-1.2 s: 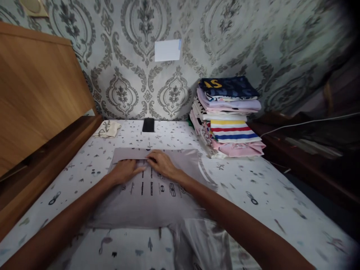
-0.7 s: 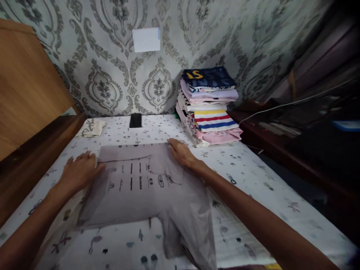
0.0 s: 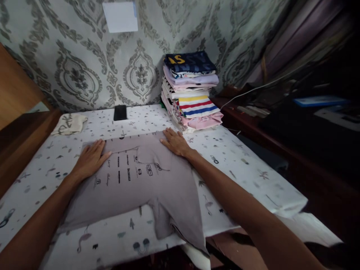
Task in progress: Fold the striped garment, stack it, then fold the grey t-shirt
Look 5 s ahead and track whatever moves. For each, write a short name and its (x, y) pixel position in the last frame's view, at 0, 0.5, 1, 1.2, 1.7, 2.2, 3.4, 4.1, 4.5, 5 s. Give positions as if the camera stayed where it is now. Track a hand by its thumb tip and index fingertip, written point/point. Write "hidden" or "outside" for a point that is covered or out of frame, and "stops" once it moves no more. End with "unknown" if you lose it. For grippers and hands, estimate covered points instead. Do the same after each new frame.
grey t-shirt: (129, 180) (139, 179) (138, 180) (140, 181) (137, 177) (136, 177) (131, 161) (132, 160) (134, 160) (135, 158)
left hand: (110, 152)/(104, 142) (132, 162)/(135, 155) (132, 157)/(135, 160) (146, 156)/(147, 151) (114, 215)/(123, 191) (83, 220)/(95, 204) (89, 172)/(87, 172) unknown
right hand: (161, 140)/(162, 131) (162, 159)/(158, 155) (164, 163)/(159, 158) (164, 163)/(159, 157) (196, 198)/(185, 187) (203, 227)/(191, 226) (170, 139)/(173, 141) (182, 156)/(175, 143) (182, 157)/(177, 144) (182, 159)/(176, 146)

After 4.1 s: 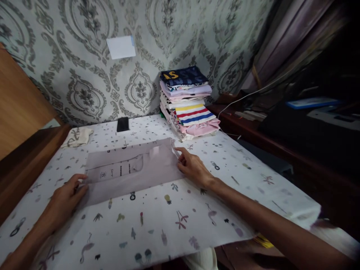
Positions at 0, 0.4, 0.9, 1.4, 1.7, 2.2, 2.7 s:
right hand: (180, 163)/(173, 150) (180, 163)/(175, 151) (181, 165)/(174, 153) (162, 159)/(155, 154) (158, 161)/(155, 152) (157, 162)/(154, 153) (150, 168)/(146, 167)

